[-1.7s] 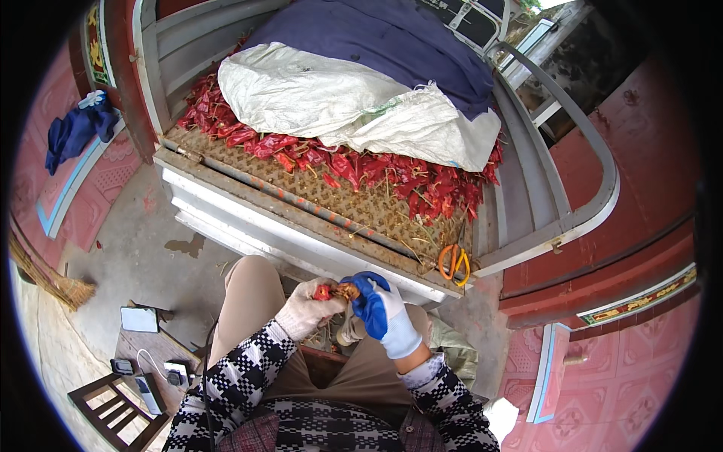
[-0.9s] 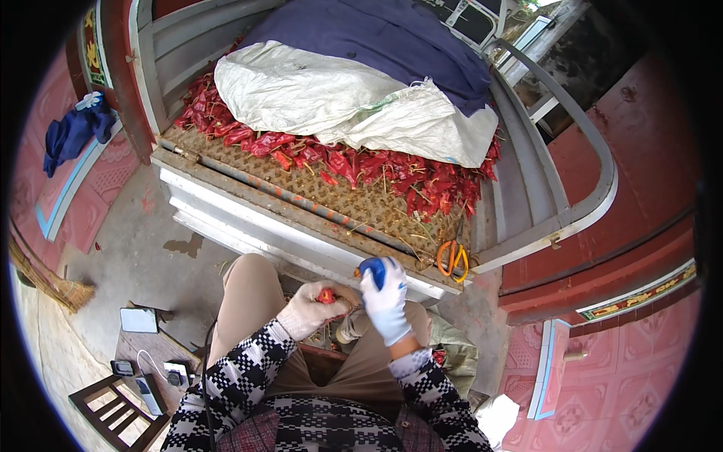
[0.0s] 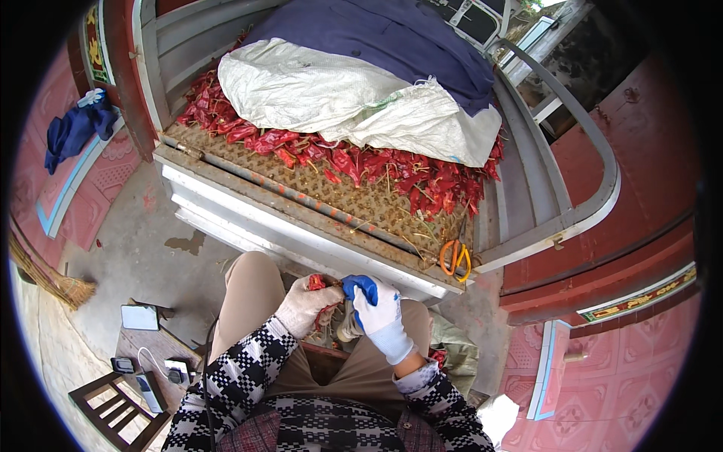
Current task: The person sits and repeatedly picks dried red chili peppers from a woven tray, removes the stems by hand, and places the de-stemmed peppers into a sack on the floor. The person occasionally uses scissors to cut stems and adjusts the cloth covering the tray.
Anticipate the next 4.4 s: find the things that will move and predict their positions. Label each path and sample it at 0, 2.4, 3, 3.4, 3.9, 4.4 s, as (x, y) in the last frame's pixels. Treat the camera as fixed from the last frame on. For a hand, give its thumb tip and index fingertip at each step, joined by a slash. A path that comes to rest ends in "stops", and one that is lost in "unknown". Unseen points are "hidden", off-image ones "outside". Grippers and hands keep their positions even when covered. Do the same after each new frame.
dried red chili pepper: hidden hidden (452, 204) (479, 224) (452, 271) (344, 310)
left hand: (339, 291)/(338, 292) (343, 293)/(360, 278) (335, 288)/(344, 277) (339, 289)/(350, 283) (343, 290)/(359, 298) (341, 294)/(355, 299)
right hand: (351, 290)/(347, 283) (459, 258)/(470, 245) (454, 206)/(456, 200) (484, 225)/(482, 218) (467, 280)/(463, 272) (353, 331)/(351, 310)

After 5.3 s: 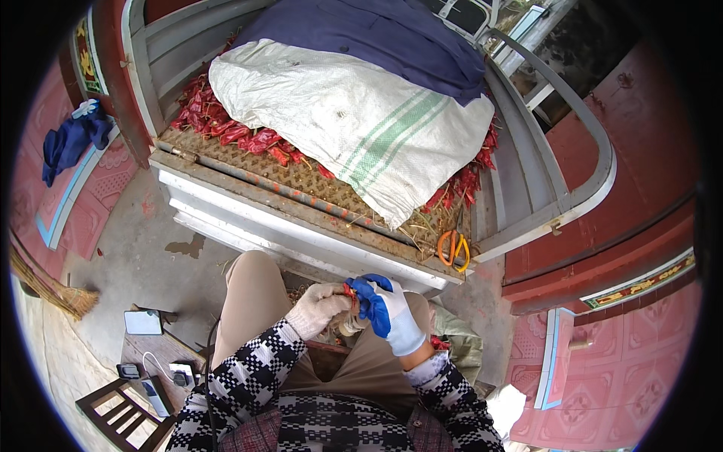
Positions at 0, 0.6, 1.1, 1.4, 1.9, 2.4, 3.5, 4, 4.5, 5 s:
white woven sack with green stripes: (352, 122) (352, 122) (352, 122) (350, 109) (343, 74) (351, 97) (350, 78) (360, 78) stops
dried red chili pepper: (350, 296) (351, 295) (341, 287) (331, 279) (333, 280) (335, 279) (341, 280) (337, 280) (332, 280) (327, 280)
left hand: (348, 303)/(356, 306) (346, 306)/(353, 311) (336, 297)/(346, 300) (329, 287)/(336, 293) (329, 289)/(334, 293) (329, 288)/(334, 291) (336, 287)/(342, 296) (336, 288)/(344, 296) (340, 292)/(341, 290) (336, 295)/(335, 290)
right hand: (356, 283)/(349, 285) (371, 267)/(364, 274) (425, 188)/(451, 174) (419, 174)/(424, 177) (466, 53)/(450, 48) (470, 143)/(485, 145) (448, 133)/(455, 121) (407, 184)/(429, 170) (448, 182)/(446, 176) (435, 234)/(447, 211)

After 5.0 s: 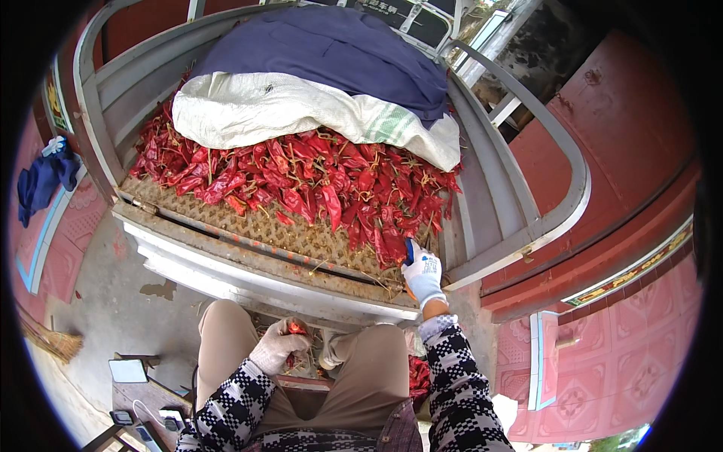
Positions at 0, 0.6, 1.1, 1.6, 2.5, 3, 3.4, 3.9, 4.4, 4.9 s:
dried red chili pepper: (296, 329) (293, 332) (298, 349) (331, 372) hidden hidden hidden hidden hidden hidden
dried red chili pepper: hidden (393, 245) (434, 254) hidden hidden hidden hidden hidden hidden hidden
dried red chili pepper: hidden hidden hidden hidden hidden hidden (394, 280) (326, 334) (316, 341) (308, 345)
left hand: (307, 343)/(305, 337) (307, 343)/(305, 340) (299, 330)/(315, 328) (332, 348)/(347, 348) (352, 383)/(363, 353) (328, 371)/(329, 338) (334, 361)/(325, 322) (336, 350)/(336, 320) (326, 352)/(330, 349) (316, 356)/(322, 355)
right hand: (403, 266)/(413, 241) (393, 254)/(406, 233) (449, 261)/(445, 258) (467, 381)/(473, 373) (452, 363)/(465, 347) (404, 268)/(412, 262) (420, 277)/(416, 280) (352, 322)/(347, 327) (323, 342)/(316, 323) (324, 351)/(313, 335)

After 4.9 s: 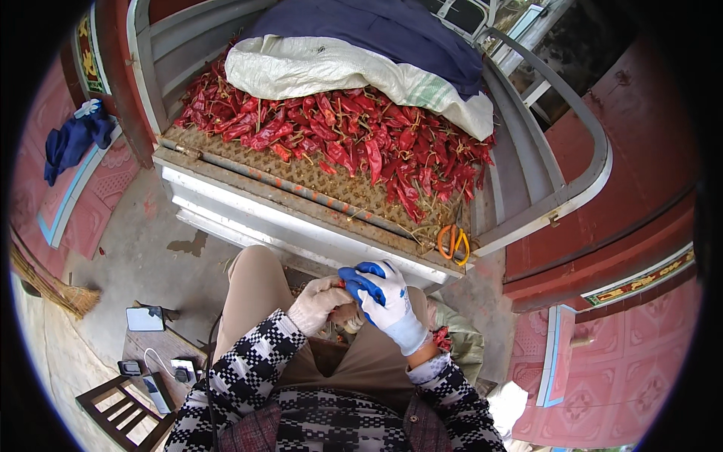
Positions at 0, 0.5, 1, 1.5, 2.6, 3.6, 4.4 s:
dried red chili pepper: (341, 284) (351, 287) (339, 282) (318, 266) (333, 289) (314, 278) (318, 281)
dried red chili pepper: (411, 206) (411, 206) (416, 210) (407, 224) (340, 319) (327, 304) (328, 310)
dried red chili pepper: hidden hidden hidden hidden hidden (423, 182) (338, 283)
left hand: (348, 296)/(353, 298) (349, 300)/(353, 303) (348, 296)/(348, 296) (331, 271)/(336, 281) (350, 299)/(352, 296) (333, 291)/(340, 276) (342, 297)/(351, 285)
right hand: (357, 290)/(348, 272) (364, 271)/(353, 267) (406, 227)/(420, 212) (419, 233)/(420, 216) (362, 289)/(354, 274) (410, 203)/(424, 182) (356, 290)/(349, 266)

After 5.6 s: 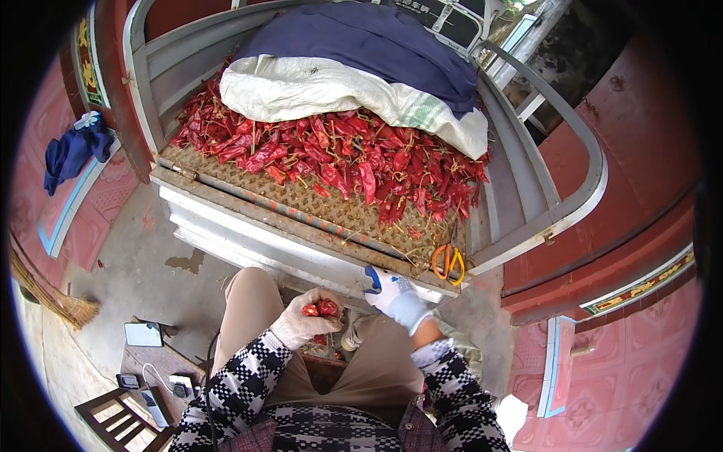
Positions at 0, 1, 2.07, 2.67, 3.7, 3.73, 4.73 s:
dried red chili pepper: (386, 210) (400, 226) (319, 294) (390, 335) hidden hidden hidden
left hand: (337, 325)/(338, 308) (330, 307)/(332, 295) (332, 313)/(327, 280) (381, 348)/(391, 308) (407, 311)/(430, 327) (400, 309)/(425, 323) (348, 304)/(356, 299)
right hand: (364, 286)/(368, 283) (410, 249)/(404, 252) (339, 328)/(356, 297) (371, 349)/(395, 315) (480, 348)/(477, 348) (477, 339)/(474, 338) (453, 224)/(452, 223)

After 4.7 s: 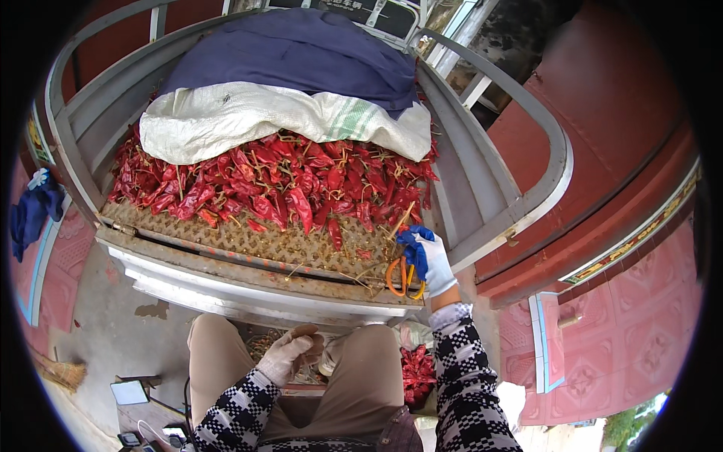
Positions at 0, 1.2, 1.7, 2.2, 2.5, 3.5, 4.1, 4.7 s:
small chili pepper with long stem: (401, 228) (301, 327) (307, 340) (307, 339) (302, 344) (292, 339) (283, 333) hidden
dried red chili pepper: hidden hidden hidden hidden hidden (381, 228) (365, 241) (311, 341)
left hand: (307, 340)/(316, 330) (307, 337)/(313, 340) (309, 352)/(313, 356) (306, 351)/(310, 356) (304, 353)/(307, 363) (292, 350)/(300, 347) (288, 342)/(294, 341) (303, 347)/(317, 344)
right hand: (406, 234)/(406, 232) (322, 342)/(326, 327) (306, 347)/(305, 334) (319, 323)/(311, 330) (348, 307)/(339, 308) (383, 242)/(386, 226) (360, 259)/(373, 239) (310, 377)/(310, 362)

